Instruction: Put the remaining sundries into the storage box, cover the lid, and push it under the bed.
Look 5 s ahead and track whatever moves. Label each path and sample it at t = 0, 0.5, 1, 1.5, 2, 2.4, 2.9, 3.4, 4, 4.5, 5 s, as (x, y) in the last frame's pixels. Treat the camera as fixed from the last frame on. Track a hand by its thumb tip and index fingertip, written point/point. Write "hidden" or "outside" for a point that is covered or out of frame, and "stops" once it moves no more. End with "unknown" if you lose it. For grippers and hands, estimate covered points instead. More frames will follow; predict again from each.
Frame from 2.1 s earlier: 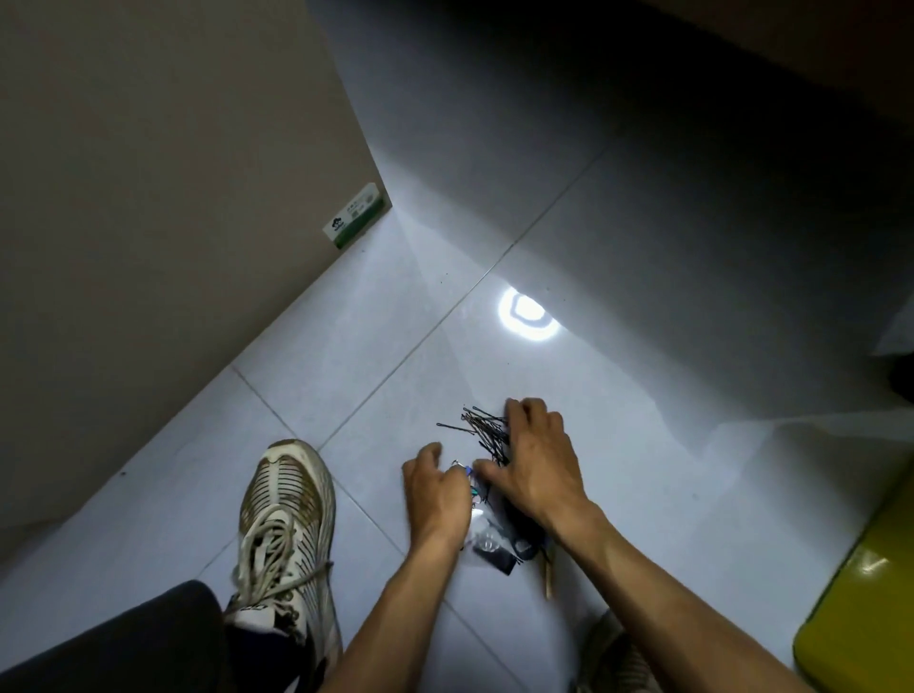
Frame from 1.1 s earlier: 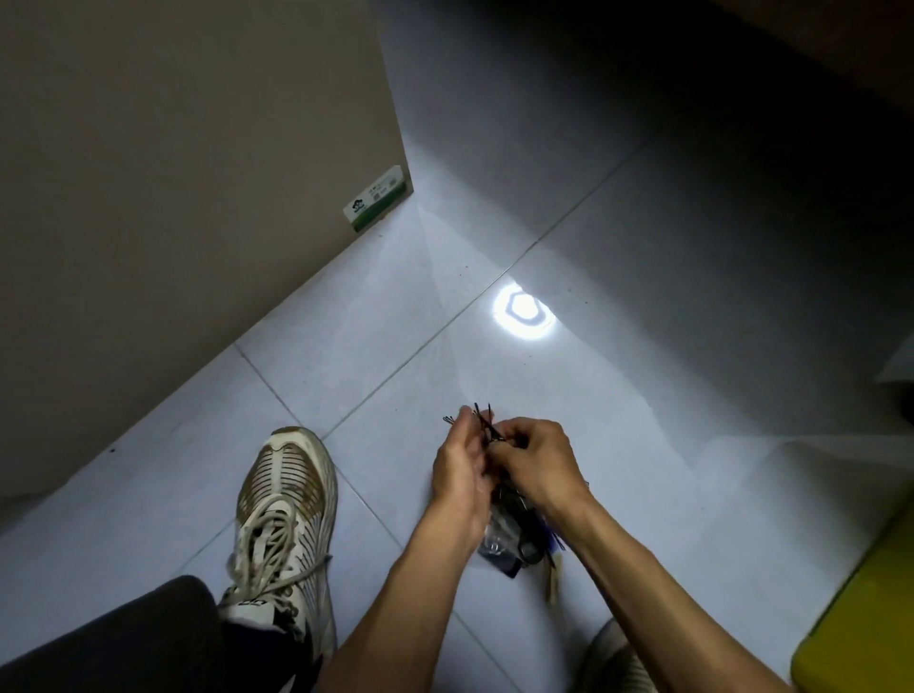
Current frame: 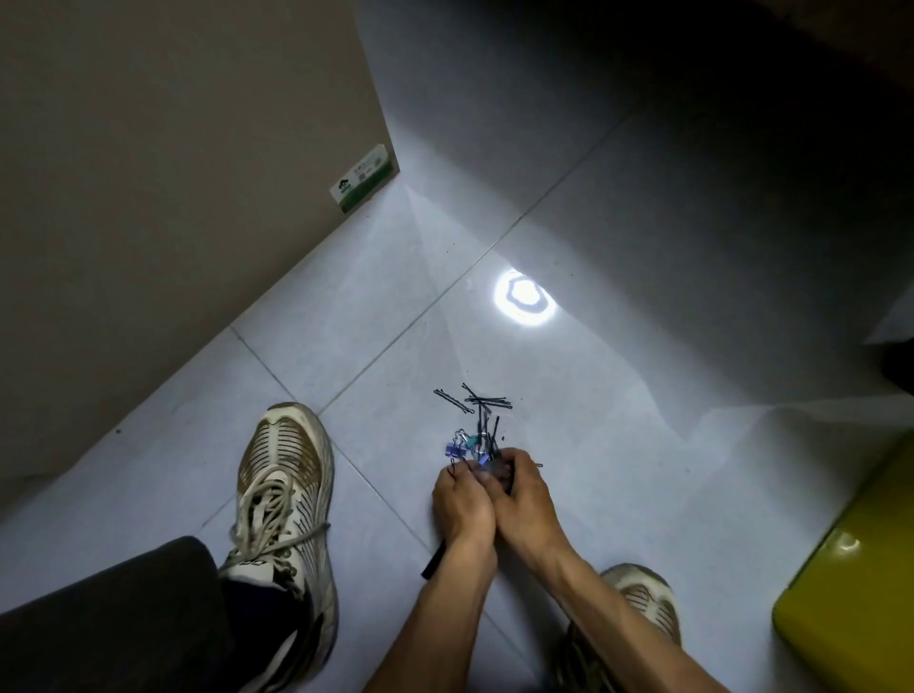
purple battery: (519, 522) (509, 557) stops
small black block: (433, 562) (433, 562) (433, 562) (433, 562) (433, 562) (461, 553) (488, 488) stops
blue binder clips: (456, 450) (456, 450) (456, 450) (456, 450) (456, 450) (456, 450) (456, 450) (456, 450) (430, 404) (408, 362) (475, 426)
clear packet with dark items: (494, 469) (574, 416) outside hidden hidden hidden hidden hidden hidden hidden hidden
left hand: (462, 468)/(481, 469) (542, 401)/(566, 398) outside outside (676, 442)/(679, 421) (480, 561)/(478, 517) (498, 506)/(492, 492) (472, 513)/(468, 490) (465, 423)/(461, 381) (456, 398)/(452, 364) (468, 426)/(467, 390)
right hand: (483, 472)/(488, 460) (561, 418)/(554, 407) outside outside (732, 462)/(724, 432) (645, 435)/(649, 414) (550, 637)/(572, 588) (551, 590)/(560, 548) (619, 414)/(624, 394) (538, 430)/(534, 426) (479, 440)/(494, 389)

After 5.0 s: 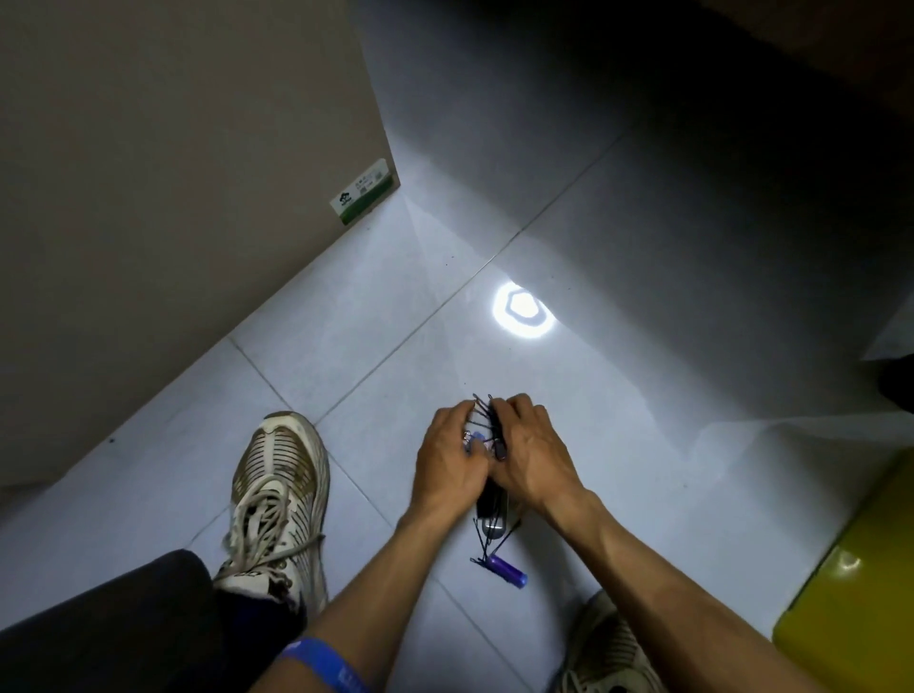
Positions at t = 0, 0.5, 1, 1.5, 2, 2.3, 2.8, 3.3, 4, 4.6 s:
flat silver metal tool: (494, 517) (494, 517) (494, 517) hidden hidden hidden hidden hidden (500, 462) (490, 450)
small black block: (486, 500) (486, 500) (486, 500) (486, 500) (473, 481) (479, 468) (488, 461) (468, 460) (440, 492) (441, 489)
blue binder clips: (473, 437) hidden hidden hidden hidden (446, 501) (446, 502) (462, 489) (455, 498) (450, 505)
bunch of black hairpins: (486, 423) (473, 418) (469, 412) (459, 434) (488, 432) (474, 423) (468, 430) stops
left hand: (465, 437)/(465, 400) (450, 457)/(462, 418) (442, 441)/(445, 424) (452, 413)/(482, 410) (439, 472)/(456, 476) (437, 469)/(452, 471) (435, 467)/(453, 469) (442, 437)/(472, 446) (443, 456)/(459, 463) (441, 453)/(456, 459)
right hand: (477, 451)/(492, 400) (481, 428)/(486, 410) (484, 422)/(481, 418) (457, 446)/(449, 423) (474, 494)/(506, 464) (492, 484)/(500, 468) (497, 475)/(499, 452) (468, 474)/(468, 457) (516, 479)/(527, 458) (508, 468)/(523, 458)

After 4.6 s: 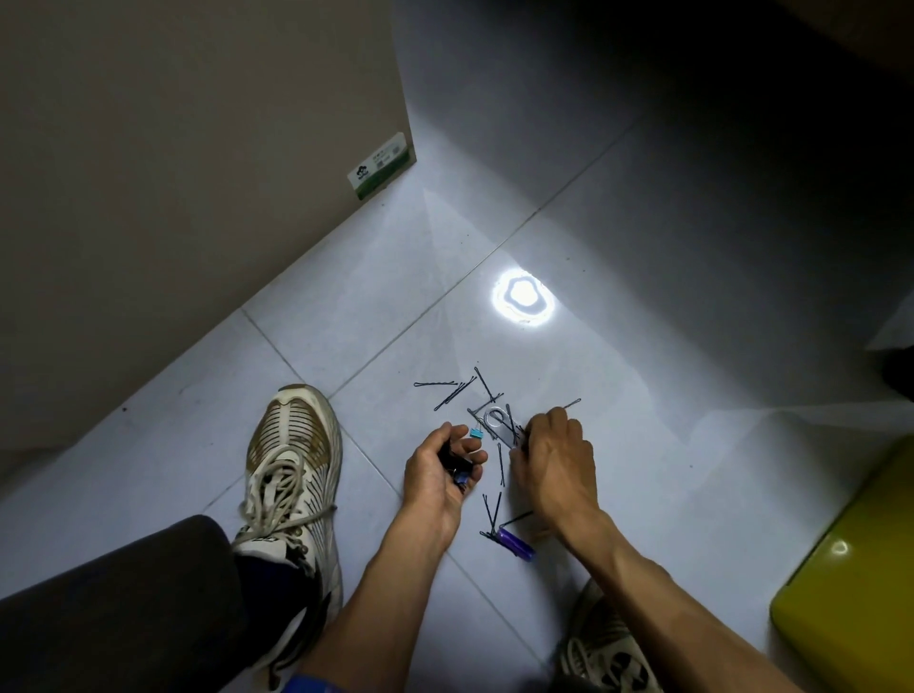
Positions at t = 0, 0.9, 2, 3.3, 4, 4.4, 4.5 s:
flat silver metal tool: (503, 427) (529, 410) outside hidden hidden hidden hidden
small black block: (456, 463) (483, 449) outside hidden hidden hidden hidden
blue binder clips: (461, 480) (489, 463) outside hidden hidden hidden hidden
left hand: (455, 429)/(469, 434) (479, 413)/(497, 420) outside (476, 343)/(480, 324) (448, 405)/(446, 410) (482, 420)/(486, 403) (478, 432)/(489, 402)
right hand: (519, 445)/(534, 436) (522, 421)/(525, 426) outside (585, 271)/(584, 272) (535, 428)/(536, 437) (503, 425)/(504, 431) (487, 429)/(491, 435)

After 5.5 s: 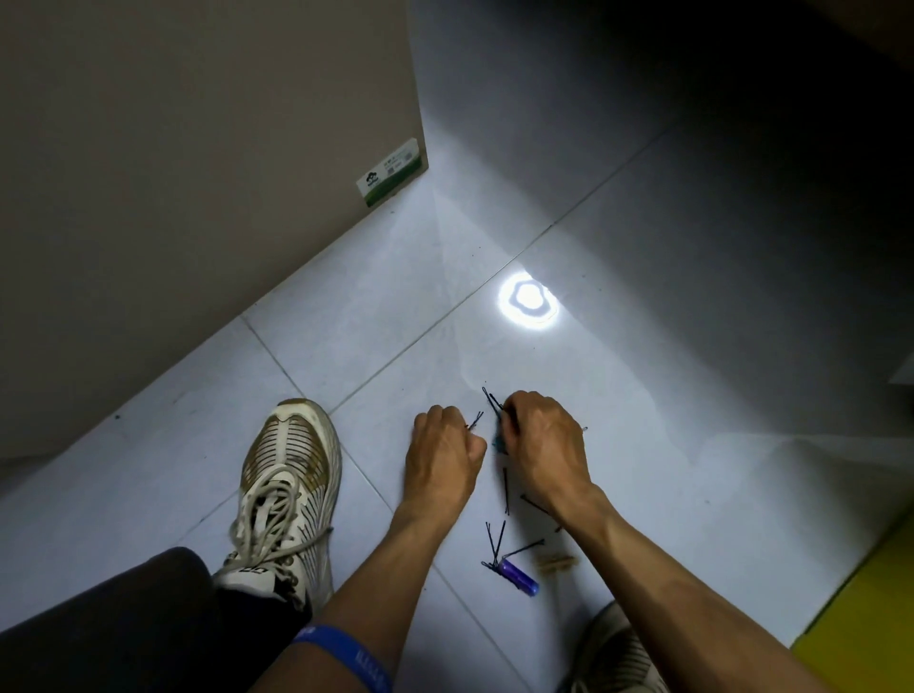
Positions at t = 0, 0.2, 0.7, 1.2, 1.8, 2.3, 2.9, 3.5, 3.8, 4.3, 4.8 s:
bunch of black hairpins: (476, 421) (460, 415) (478, 438) (460, 441) (496, 447) (482, 452) (478, 469) (487, 506) (483, 507) (485, 506) (444, 462)
left hand: (466, 429)/(463, 434) (466, 427)/(470, 419) (473, 413)/(502, 418) (442, 402)/(473, 410) (480, 408)/(509, 419) (453, 412)/(490, 424) (457, 427)/(494, 436) (469, 465)/(500, 475) (471, 466)/(499, 478) (475, 475)/(502, 483) (462, 466)/(460, 473)
right hand: (513, 413)/(518, 429) (517, 414)/(509, 425) (499, 421)/(495, 427) (512, 423)/(515, 427) (579, 437)/(576, 438) (521, 453)/(524, 458) (504, 467)/(512, 474) (566, 516)/(567, 518) (549, 490)/(555, 483) (529, 491)/(533, 503) (527, 508)/(535, 513)

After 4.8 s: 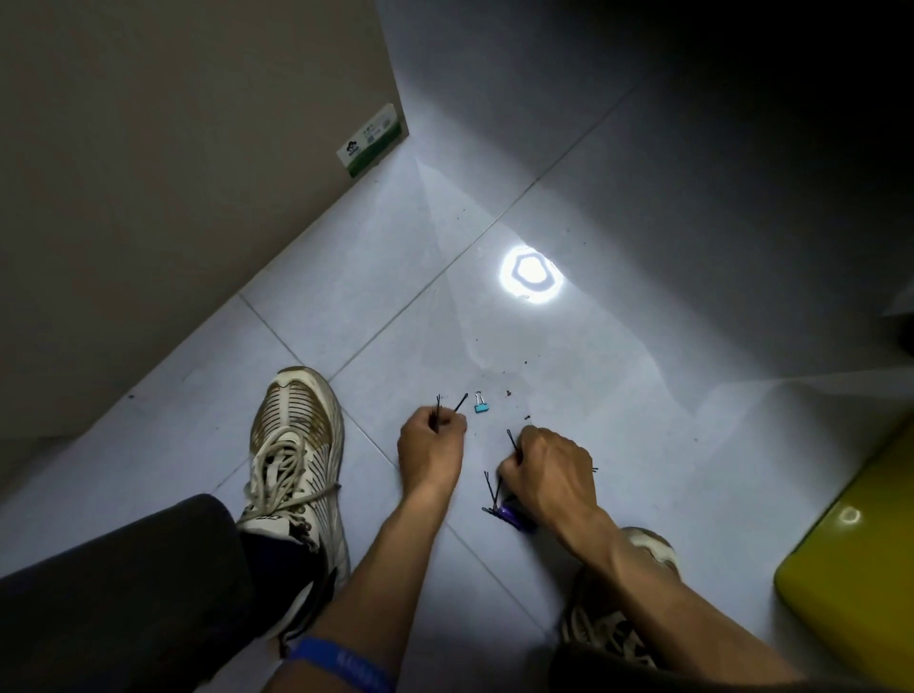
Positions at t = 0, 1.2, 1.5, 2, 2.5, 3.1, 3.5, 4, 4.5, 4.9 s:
bunch of black hairpins: (440, 417) (488, 467) (477, 477) (476, 471) (449, 463) (418, 447) (442, 455) (442, 490) (447, 489) (436, 487)
left hand: (457, 419)/(455, 426) (494, 461)/(509, 463) (480, 456)/(494, 460) (464, 434)/(490, 446) (437, 426)/(459, 438) (395, 416)/(427, 422) (421, 423)/(456, 431) (416, 450)/(453, 466) (423, 448)/(457, 463) (418, 447)/(450, 462)
right hand: (521, 456)/(529, 459) (540, 452)/(530, 442) (576, 483)/(579, 480) (552, 448)/(551, 450) (520, 436)/(525, 445) (462, 415)/(472, 430) (457, 453)/(466, 457) (503, 507)/(501, 504) (496, 497)/(505, 493) (502, 477)/(506, 475)

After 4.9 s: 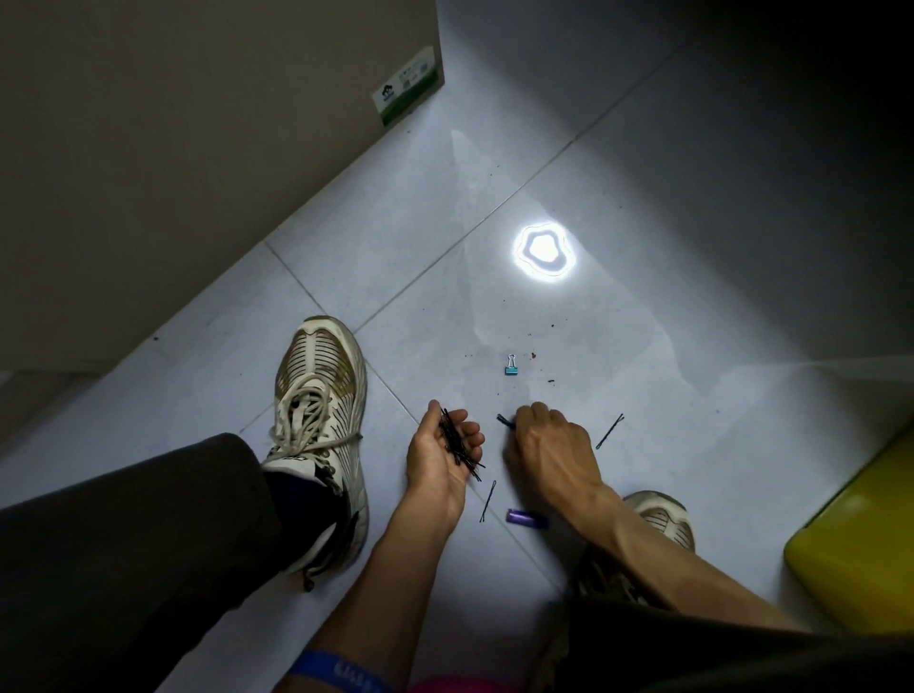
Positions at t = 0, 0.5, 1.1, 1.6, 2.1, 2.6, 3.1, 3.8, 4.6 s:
purple battery: (526, 519) (526, 519) (526, 519) (526, 519) (526, 519) (526, 519) (526, 519) (515, 368) (482, 350)
gold hair clip: (583, 477) (583, 477) (583, 477) (583, 477) (583, 477) (580, 495) (509, 446) (459, 392) (451, 376)
bunch of black hairpins: (458, 443) (463, 439) (484, 440) (491, 446) (519, 445) (524, 447) (508, 457) (466, 410) (460, 395)
left hand: (442, 403)/(473, 419) (442, 402)/(474, 419) (464, 403)/(499, 422) (478, 404)/(509, 425) (504, 403)/(535, 426) (503, 404)/(540, 428) (486, 409)/(521, 433) (441, 364)/(474, 383) (436, 351)/(467, 366)
right hand: (523, 437)/(527, 436) (498, 507)/(496, 496) (502, 448)/(507, 449) (546, 460)/(552, 464) (602, 434)/(610, 447) (583, 483)/(578, 467) (526, 483)/(547, 477) (515, 380)/(527, 370) (524, 367)/(520, 346)

